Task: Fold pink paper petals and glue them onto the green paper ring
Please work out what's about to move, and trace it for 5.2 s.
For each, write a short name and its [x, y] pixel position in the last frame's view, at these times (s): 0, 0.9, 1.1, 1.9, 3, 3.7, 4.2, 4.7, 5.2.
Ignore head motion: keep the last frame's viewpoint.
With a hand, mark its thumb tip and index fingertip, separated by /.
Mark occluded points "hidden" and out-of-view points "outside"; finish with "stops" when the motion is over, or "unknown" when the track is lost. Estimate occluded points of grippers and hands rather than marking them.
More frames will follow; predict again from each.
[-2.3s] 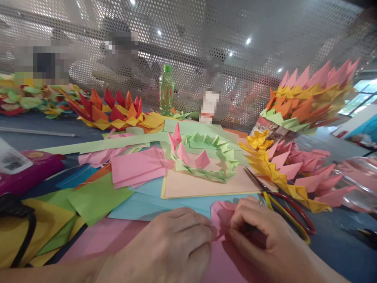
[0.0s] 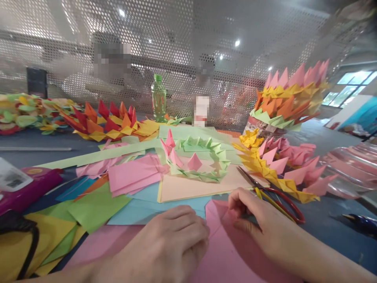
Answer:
pink folded paper petal: [217, 216] [218, 231] [209, 220] [209, 220] [210, 219] [209, 216] [209, 216] [208, 218] [208, 219]
right hand: [235, 216]/[236, 217] [235, 220]/[236, 224] [235, 226]/[236, 228] [222, 236]/[221, 237] [218, 232]/[224, 241] [220, 221]/[231, 234] [221, 221]/[232, 230] [231, 223]/[229, 223] [231, 223]/[228, 222]

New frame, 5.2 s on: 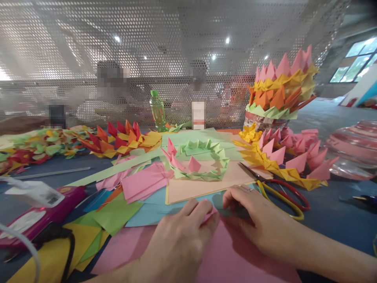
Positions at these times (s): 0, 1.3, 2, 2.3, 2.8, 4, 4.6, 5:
pink folded paper petal: [213, 215] [212, 215] [207, 217] [204, 221] [205, 228] [214, 210] [215, 224] [216, 225]
left hand: [200, 235]/[218, 222] [200, 236]/[215, 221] [185, 227]/[203, 220] [194, 205]/[202, 201] [193, 219]/[198, 216] [207, 232]/[215, 231] [211, 236]/[210, 247] [205, 235]/[218, 239]
right hand: [235, 217]/[231, 215] [229, 216]/[228, 212] [233, 219]/[227, 214] [227, 218]/[229, 221] [224, 210]/[226, 215] [225, 210]/[224, 221] [225, 232]/[229, 232] [222, 236]/[225, 242]

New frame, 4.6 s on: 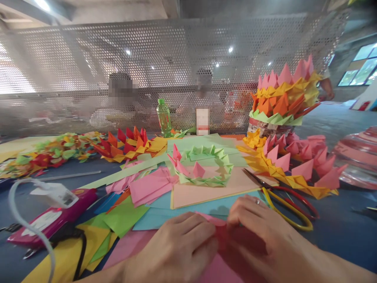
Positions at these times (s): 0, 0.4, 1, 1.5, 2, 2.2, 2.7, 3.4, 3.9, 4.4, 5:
left hand: [216, 242]/[215, 254] [210, 240]/[223, 246] [212, 241]/[219, 249] [213, 233]/[215, 246] [209, 232]/[211, 242] [209, 232]/[212, 241] [207, 231]/[209, 243] [202, 231]/[208, 228] unknown
right hand: [230, 239]/[233, 239] [227, 243]/[230, 250] [231, 238]/[234, 251] [232, 240]/[237, 252] [232, 244]/[236, 248] [229, 239]/[235, 245] [231, 237]/[235, 245] [234, 238]/[237, 240] [229, 243]/[229, 232] [234, 239]/[234, 236] [235, 238]/[235, 238]

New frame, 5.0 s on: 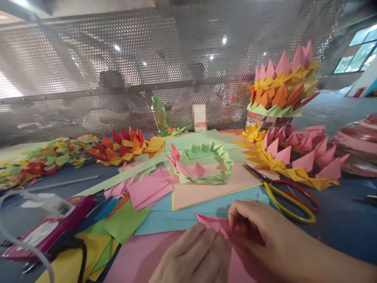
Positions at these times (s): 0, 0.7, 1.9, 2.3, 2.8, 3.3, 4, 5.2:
pink folded paper petal: [217, 226] [217, 230] [223, 236] [227, 254] [228, 235] [223, 234] [222, 229] [222, 227]
left hand: [216, 252]/[226, 248] [211, 253]/[216, 252] [212, 257]/[221, 251] [211, 257]/[221, 252] [218, 268]/[232, 264] [221, 261]/[229, 259] [215, 256]/[226, 262] [220, 252]/[227, 262]
right hand: [239, 236]/[239, 236] [228, 216]/[232, 223] [225, 219]/[201, 214] [222, 231]/[223, 231] [226, 215]/[231, 218] [238, 247]/[235, 255] [229, 240]/[229, 248] [227, 232]/[232, 240]

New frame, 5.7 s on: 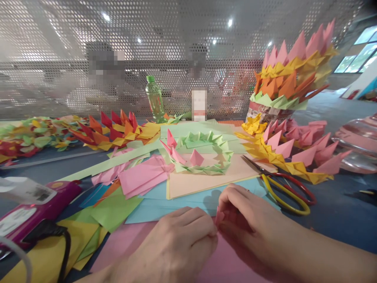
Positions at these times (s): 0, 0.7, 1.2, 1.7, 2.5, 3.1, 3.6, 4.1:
pink folded paper petal: [219, 219] [219, 220] [219, 218] [219, 219] [231, 226] [215, 192] [213, 202] [214, 203]
left hand: [215, 244]/[220, 253] [219, 256]/[222, 257] [212, 248]/[220, 256] [209, 249]/[220, 251] [215, 235]/[216, 249] [220, 201]/[211, 225] [228, 197]/[212, 218] [230, 206]/[217, 218]
right hand: [220, 218]/[225, 221] [225, 216]/[226, 220] [219, 214]/[225, 216] [225, 207]/[225, 213] [224, 201]/[225, 203] [212, 217]/[218, 225] [215, 224]/[225, 237] [219, 221]/[228, 235]

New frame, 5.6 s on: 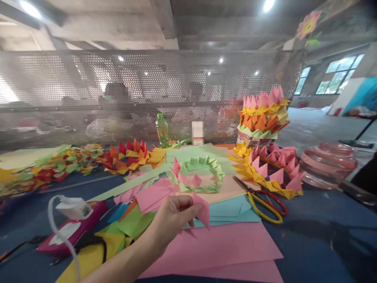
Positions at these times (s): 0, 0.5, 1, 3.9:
pink folded paper petal: [201, 210] [196, 204] [188, 193] [183, 189]
blue hot glue gun: hidden hidden [238, 187] [238, 212]
left hand: [205, 205]/[203, 219] [197, 196]/[196, 211] [189, 189]/[184, 205] [182, 184]/[178, 202]

